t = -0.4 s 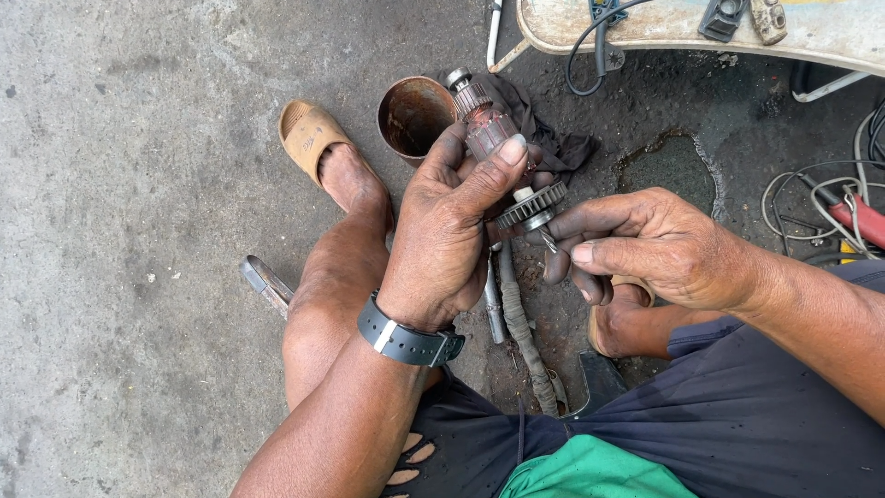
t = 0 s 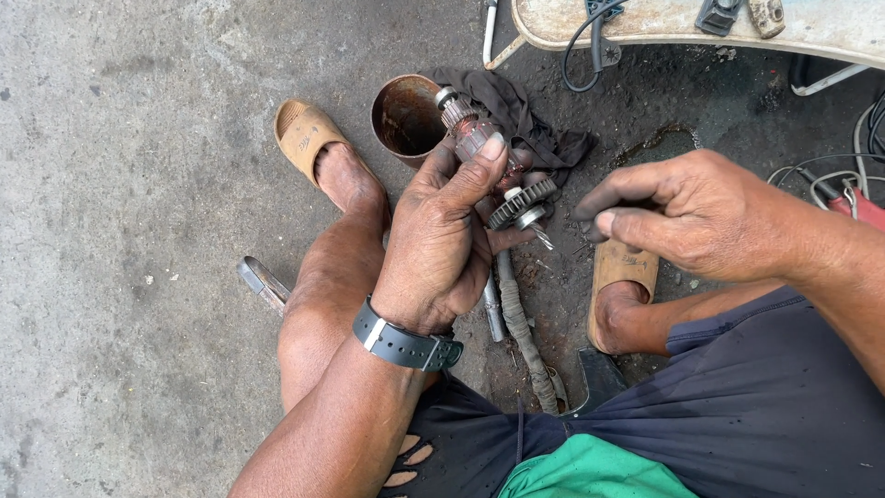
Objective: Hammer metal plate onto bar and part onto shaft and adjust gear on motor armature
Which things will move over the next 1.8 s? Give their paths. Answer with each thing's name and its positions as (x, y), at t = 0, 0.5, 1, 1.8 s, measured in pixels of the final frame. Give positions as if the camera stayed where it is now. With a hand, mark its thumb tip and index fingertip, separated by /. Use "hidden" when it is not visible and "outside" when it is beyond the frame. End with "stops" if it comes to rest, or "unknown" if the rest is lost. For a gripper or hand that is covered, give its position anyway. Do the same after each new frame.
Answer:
motor armature with gear: (491, 160) (489, 157) (478, 159) (464, 166)
left hand: (501, 145)/(497, 141) (496, 144)/(491, 134) (491, 148)/(479, 140) (476, 164)/(455, 135)
right hand: (606, 223)/(575, 211) (619, 230)/(605, 194) (619, 244)/(609, 204) (588, 313)/(581, 290)

